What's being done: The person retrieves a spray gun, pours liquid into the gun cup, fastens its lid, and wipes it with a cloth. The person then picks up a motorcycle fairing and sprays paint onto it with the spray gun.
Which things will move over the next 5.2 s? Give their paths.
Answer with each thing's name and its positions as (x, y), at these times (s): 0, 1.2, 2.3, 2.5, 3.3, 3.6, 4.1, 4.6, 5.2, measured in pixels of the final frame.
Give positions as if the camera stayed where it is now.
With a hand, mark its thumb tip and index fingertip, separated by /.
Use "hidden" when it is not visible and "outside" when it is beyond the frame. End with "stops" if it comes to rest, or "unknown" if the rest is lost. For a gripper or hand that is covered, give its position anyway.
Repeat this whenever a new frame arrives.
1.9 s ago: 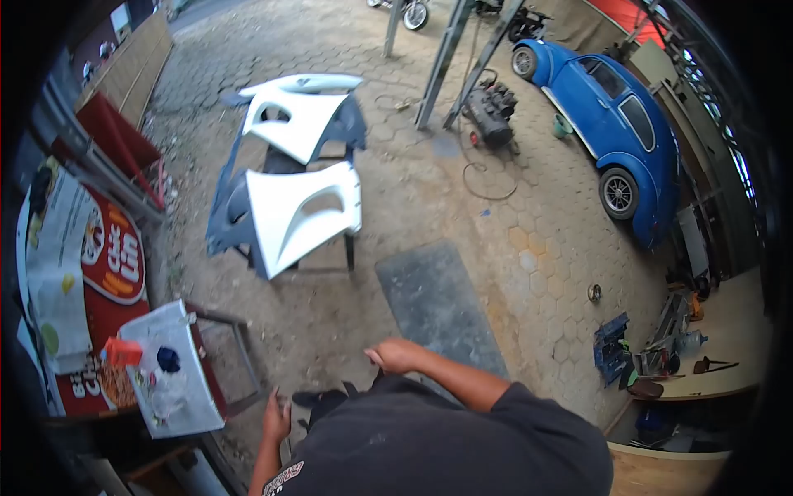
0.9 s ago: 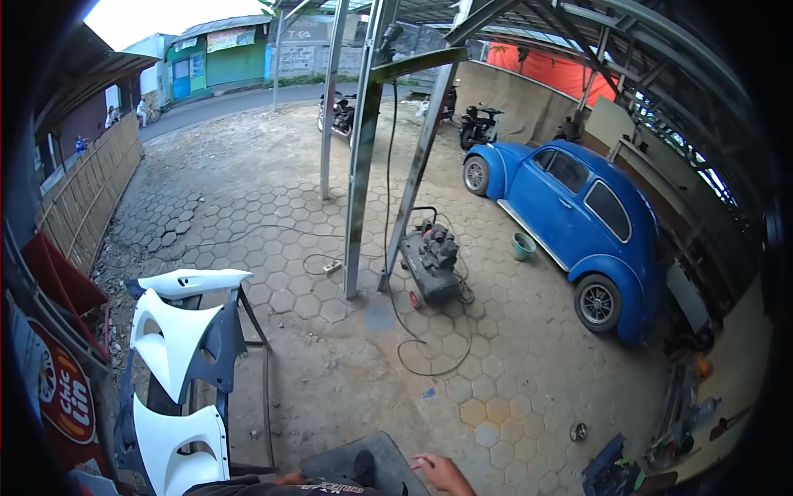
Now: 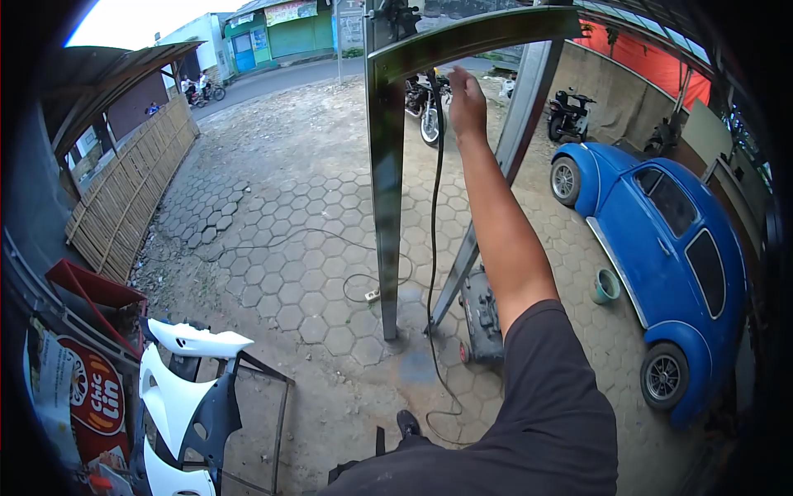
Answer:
gray spray gun: (399, 22) (441, 187) outside hidden hidden hidden hidden hidden hidden
left hand: (311, 469)/(310, 472) outside unknown
right hand: (450, 77)/(448, 73) (455, 227)/(449, 231) outside outside unknown

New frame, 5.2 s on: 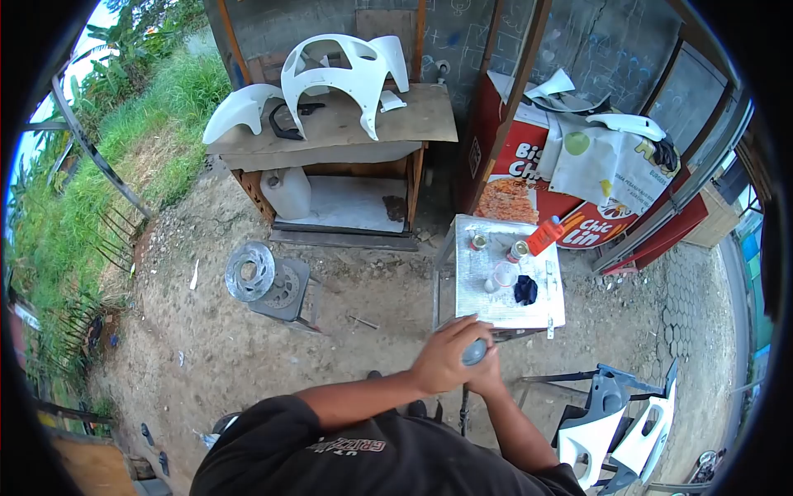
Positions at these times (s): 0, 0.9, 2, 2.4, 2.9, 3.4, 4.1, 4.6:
gray spray gun: (472, 357) (507, 290) (460, 273) (430, 265) (459, 260) (489, 262) stops
clear plastic cup: (498, 279) (498, 279) (498, 279) (499, 277) (535, 262) (546, 241) (542, 236) (539, 237)
left hand: (489, 358)/(488, 342) (536, 278)/(532, 276) (475, 292)/(471, 296) (449, 282)/(444, 284) (474, 280)/(467, 280) (497, 285)/(487, 286) stops
right hand: (450, 359)/(459, 334) (495, 298)/(501, 286) (494, 262)/(515, 233) (490, 281)/(517, 266) (528, 265)/(552, 243) (549, 258)/(552, 215) (549, 249)/(540, 203) (550, 251)/(535, 202)

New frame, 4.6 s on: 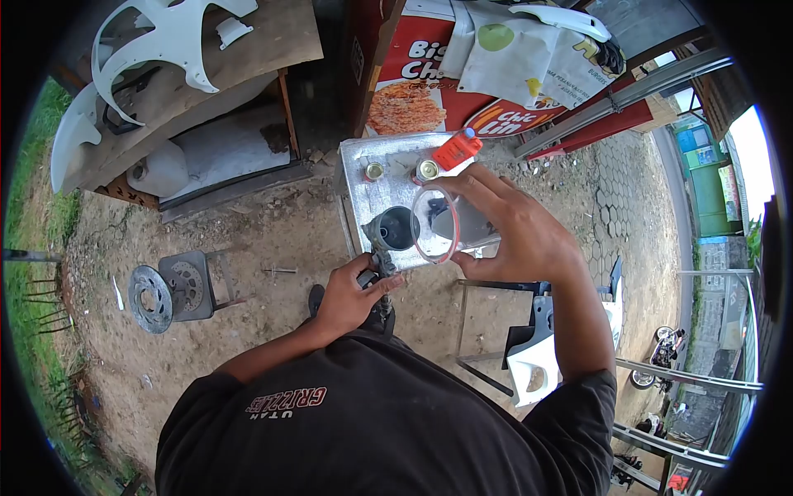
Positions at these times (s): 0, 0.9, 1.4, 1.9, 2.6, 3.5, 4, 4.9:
clear plastic cup: (449, 223) (446, 225) (433, 223) (420, 219) (434, 220) (431, 228) (432, 234) (457, 226)
left hand: (396, 279)/(387, 274) (402, 281)/(390, 274) (403, 280)/(387, 275) (403, 280)/(386, 273) (404, 278)/(387, 270) (406, 283)/(389, 276) stops
right hand: (467, 257)/(438, 182) (470, 258)/(435, 183) (465, 252)/(425, 181) (447, 254)/(408, 188) (482, 253)/(391, 187) (462, 248)/(400, 209) (466, 254)/(401, 214) (476, 259)/(464, 187)

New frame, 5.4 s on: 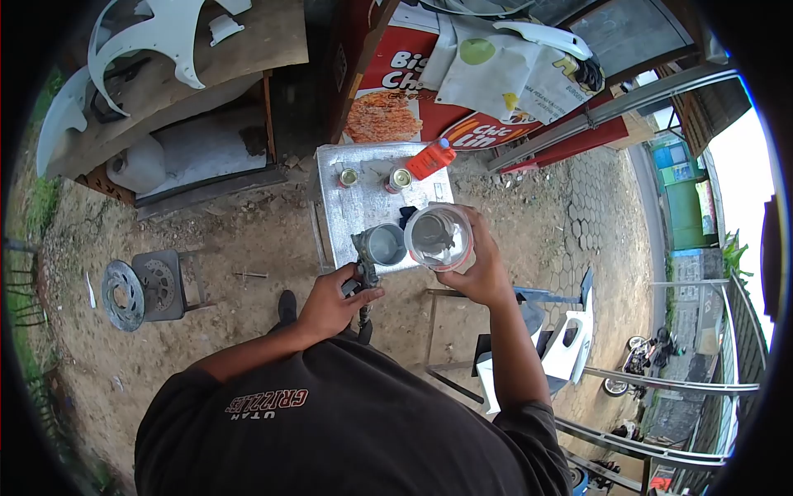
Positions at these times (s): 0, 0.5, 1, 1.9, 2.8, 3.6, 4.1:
gray spray gun: (370, 258) (352, 257) (323, 271) (357, 258) (351, 274) (353, 272) (353, 253)
clear plastic cup: (439, 237) (432, 227) (393, 213) stops
orange plastic bottle: (429, 160) (429, 160) (429, 160) (429, 160) (429, 160) (435, 154) (448, 214)
small blue bottle cap: (444, 143) (444, 143) (444, 143) (444, 143) (450, 145) (418, 204) (418, 204)
left hand: (383, 292)/(365, 285) (367, 286)/(358, 278) (349, 290)/(343, 285) (380, 279)/(373, 275) (375, 286)/(369, 283) (375, 284)/(371, 279) (374, 265)/(367, 263)
right hand: (439, 269)/(451, 208) (418, 247)/(447, 213) (383, 226)/(407, 203) (430, 233)/(434, 227) (448, 149)/(456, 143) (432, 156)/(448, 150) (445, 225)/(458, 204)

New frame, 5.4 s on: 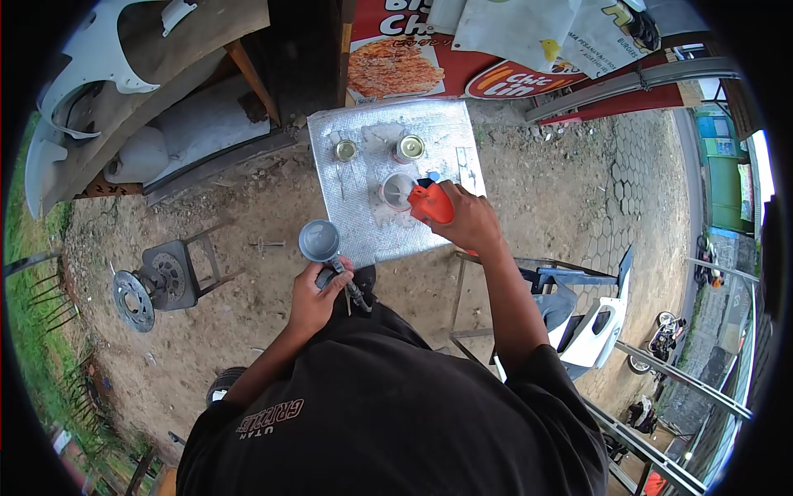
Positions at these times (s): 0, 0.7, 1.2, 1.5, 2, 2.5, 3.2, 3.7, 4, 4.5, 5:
gray spray gun: (328, 257) (326, 259) (322, 261) (322, 257) (326, 250) (321, 252) (323, 255) (324, 264) (321, 268) (316, 291) (324, 315)
clear plastic cup: (396, 193) (396, 193) (396, 193) (396, 193) (396, 193) (396, 193) (396, 193) (396, 193) (400, 193) (409, 218) (414, 250)
orange plastic bottle: (431, 203) (459, 139) (449, 133) stops
small blue bottle cap: (434, 176) (434, 176) (434, 176) (434, 173) (471, 112) (463, 113) (463, 118) stops
left hand: (350, 273)/(345, 265) (349, 274)/(346, 270) (345, 275)/(341, 269) (344, 271)/(342, 267) (345, 267)/(344, 260) (340, 267)/(341, 262) (343, 271)/(343, 266) (345, 280)/(344, 273) (345, 285)/(342, 278) (342, 306)/(338, 298) (351, 330)/(345, 319)
right hand: (429, 222)/(444, 190) (452, 148)/(476, 133) (442, 156)/(465, 150) (431, 178)/(442, 170) (472, 120)/(477, 108) (462, 118)/(466, 110) (453, 112)/(469, 113) (461, 117)/(493, 109) (395, 219)/(423, 168) (409, 243)/(425, 200) (411, 279)/(431, 234)

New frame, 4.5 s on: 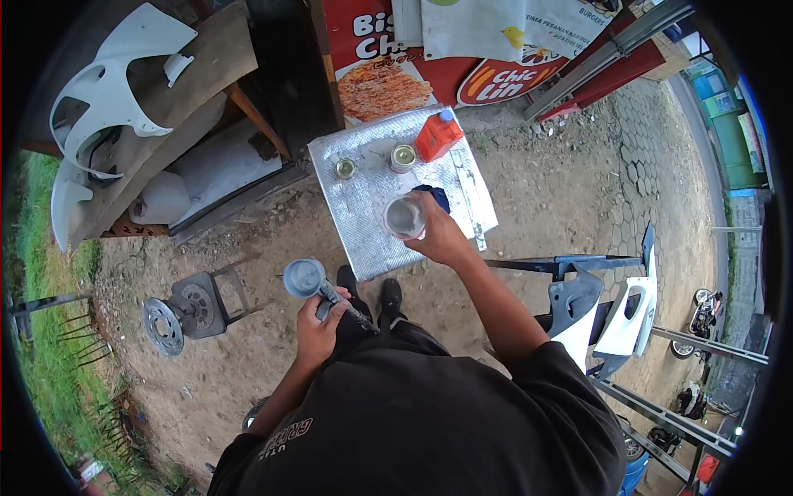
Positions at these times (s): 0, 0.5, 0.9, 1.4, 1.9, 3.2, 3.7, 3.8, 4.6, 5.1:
gray spray gun: (321, 289) (329, 311) (327, 313) (305, 311) (300, 295) (356, 283) (353, 280) (351, 281) (348, 281) (348, 275)
clear plastic cup: (405, 217) (412, 246) (403, 268) (369, 280) (341, 336) (461, 248) (438, 257) (429, 267) (440, 253) (453, 231)
left hand: (345, 300)/(343, 295) (356, 323)/(351, 314) (353, 328)/(347, 321) (327, 329)/(326, 320) (322, 317)/(322, 306) (384, 299)/(379, 293) (376, 299)/(372, 293) stops
right hand: (406, 238)/(413, 195) (408, 268)/(419, 221) (402, 295)/(410, 246) (363, 293)/(382, 252) (320, 332)/(386, 344) (458, 269)/(477, 222) (435, 285)/(447, 238) (430, 286)/(442, 240) (434, 278)/(468, 225) (443, 262)/(491, 204)

